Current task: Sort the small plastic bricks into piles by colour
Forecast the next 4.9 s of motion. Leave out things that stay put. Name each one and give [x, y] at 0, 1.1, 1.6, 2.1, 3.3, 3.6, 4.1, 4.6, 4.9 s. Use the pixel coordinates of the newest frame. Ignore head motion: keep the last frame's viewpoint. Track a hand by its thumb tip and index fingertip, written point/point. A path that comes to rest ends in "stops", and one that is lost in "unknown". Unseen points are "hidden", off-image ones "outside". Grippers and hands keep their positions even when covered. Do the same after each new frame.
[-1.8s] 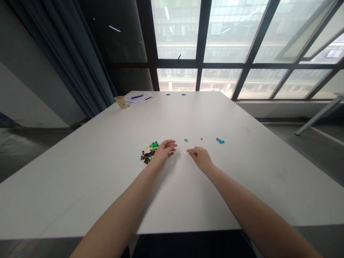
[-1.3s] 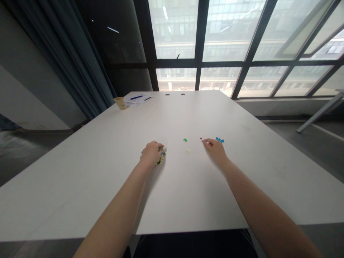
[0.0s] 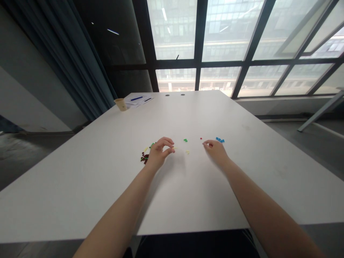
small pale yellow brick: [174, 147] [181, 155] [184, 157] [191, 154] [189, 155] stops
small pale yellow brick: hidden hidden hidden hidden hidden [173, 148] [177, 149] [181, 153] [181, 152]
left hand: [176, 149]/[172, 150] [183, 157]/[177, 158] [185, 161]/[180, 161] [165, 150]/[168, 148] [167, 153]/[169, 153] [172, 148]/[174, 148] [178, 150]/[177, 149] [182, 154]/[180, 153] [182, 153]/[181, 151]
right hand: [205, 144]/[203, 146] [190, 154]/[188, 151] [187, 159]/[185, 160] [194, 153]/[192, 154] [197, 149]/[194, 148] [197, 149]/[194, 149] [197, 149]/[193, 149] [196, 150]/[193, 149] [191, 150]/[188, 149]

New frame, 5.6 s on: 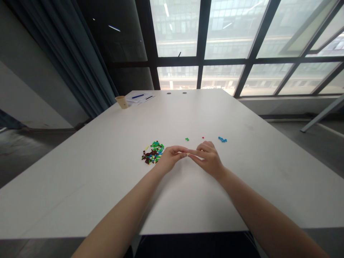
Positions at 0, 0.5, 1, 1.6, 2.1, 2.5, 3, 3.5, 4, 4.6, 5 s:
small pale yellow brick: [187, 153] [187, 154] [194, 155] stops
left hand: [189, 155]/[187, 153] [188, 153]/[186, 148] [162, 150]/[164, 149] [161, 154]/[165, 153] [164, 154]/[164, 154] [165, 154]/[166, 152] [164, 151]/[167, 151] [163, 150]/[168, 148] [170, 146]/[173, 145] [176, 146]/[175, 145] [177, 146]/[177, 145]
right hand: [190, 155]/[187, 152] [189, 155]/[186, 153] [196, 155]/[194, 153] [196, 153]/[195, 153] [197, 149]/[196, 150] [197, 149]/[196, 151] [197, 148]/[196, 151] [197, 149]/[197, 151] [191, 161]/[198, 165] [190, 165]/[197, 168] [189, 166]/[197, 169]

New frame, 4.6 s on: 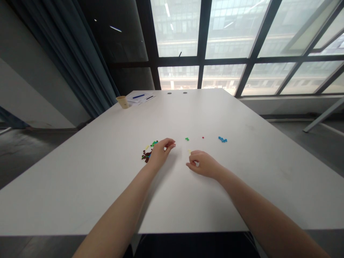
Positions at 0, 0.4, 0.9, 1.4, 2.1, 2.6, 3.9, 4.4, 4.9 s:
small pale yellow brick: [175, 144] [177, 144] [178, 143] [180, 147] [184, 149] [184, 148] [187, 154] stops
left hand: [175, 145]/[175, 144] [177, 146]/[176, 144] [177, 145]/[175, 142] [180, 147]/[179, 144] [184, 151]/[182, 147] [184, 150]/[182, 145] [189, 155]/[186, 147] stops
right hand: [190, 165]/[196, 167] [189, 165]/[197, 168] [188, 166]/[196, 169] [188, 164]/[196, 168] [188, 158]/[191, 160] [200, 145]/[193, 143] [189, 156]/[186, 154] [189, 155]/[187, 153] [191, 153]/[190, 152]

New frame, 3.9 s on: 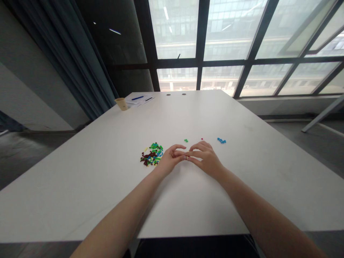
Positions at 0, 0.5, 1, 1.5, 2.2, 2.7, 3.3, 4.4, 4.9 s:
small pale yellow brick: [186, 156] [187, 157] [188, 155] [197, 154] [195, 154] stops
small blue brick: hidden hidden hidden hidden hidden [163, 154] [175, 149] [187, 157] [192, 154]
left hand: [188, 157]/[185, 149] [187, 157]/[185, 149] [187, 157]/[184, 149] [164, 154]/[166, 152] [161, 154]/[163, 153] [165, 156]/[167, 156] [174, 148]/[176, 150] [186, 155]/[192, 158] [185, 150]/[186, 155]
right hand: [188, 158]/[185, 156] [188, 157]/[186, 156] [190, 155]/[189, 155] [199, 155]/[197, 153] [198, 153]/[196, 152] [202, 144]/[202, 146] [199, 147]/[197, 150] [190, 159]/[187, 157] [192, 156]/[191, 154]

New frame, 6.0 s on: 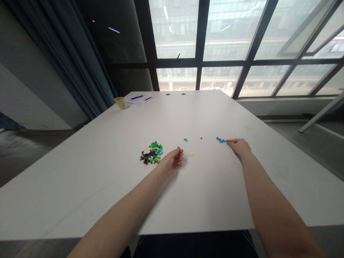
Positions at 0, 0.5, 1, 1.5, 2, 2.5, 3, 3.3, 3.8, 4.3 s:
small pale yellow brick: hidden hidden hidden [170, 148] [188, 152] [188, 155] [188, 155] [195, 148] [196, 147] [195, 150]
left hand: [181, 148]/[181, 152] [157, 140]/[159, 139] [165, 152]/[166, 153] [170, 150]/[173, 149] [187, 155]/[186, 147] [187, 155]/[185, 146] [186, 154]/[184, 146] [185, 153]/[186, 147] [186, 156]/[188, 151] [175, 148]/[177, 144]
right hand: [228, 143]/[228, 141] [227, 135]/[228, 138] [201, 151]/[212, 154] [201, 151]/[211, 155] [193, 153]/[190, 151] [191, 155]/[188, 154] [190, 155]/[187, 155] [196, 149]/[194, 149] stops

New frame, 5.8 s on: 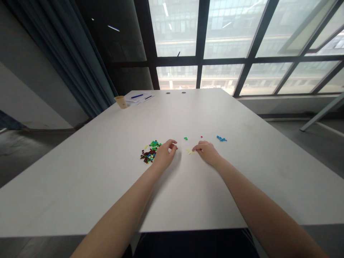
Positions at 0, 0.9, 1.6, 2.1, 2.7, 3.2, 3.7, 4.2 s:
left hand: [175, 146]/[177, 144] [160, 156]/[162, 155] [161, 149]/[164, 150] [162, 152]/[164, 152] [183, 153]/[184, 150] [188, 158]/[188, 155] [188, 160]/[190, 157] [188, 159]/[188, 153]
right hand: [198, 149]/[193, 152] [202, 152]/[202, 155] [202, 151]/[202, 155] [201, 152]/[202, 155] [201, 151]/[202, 155] [195, 153]/[192, 151] [191, 157]/[187, 156] [191, 155]/[188, 155]

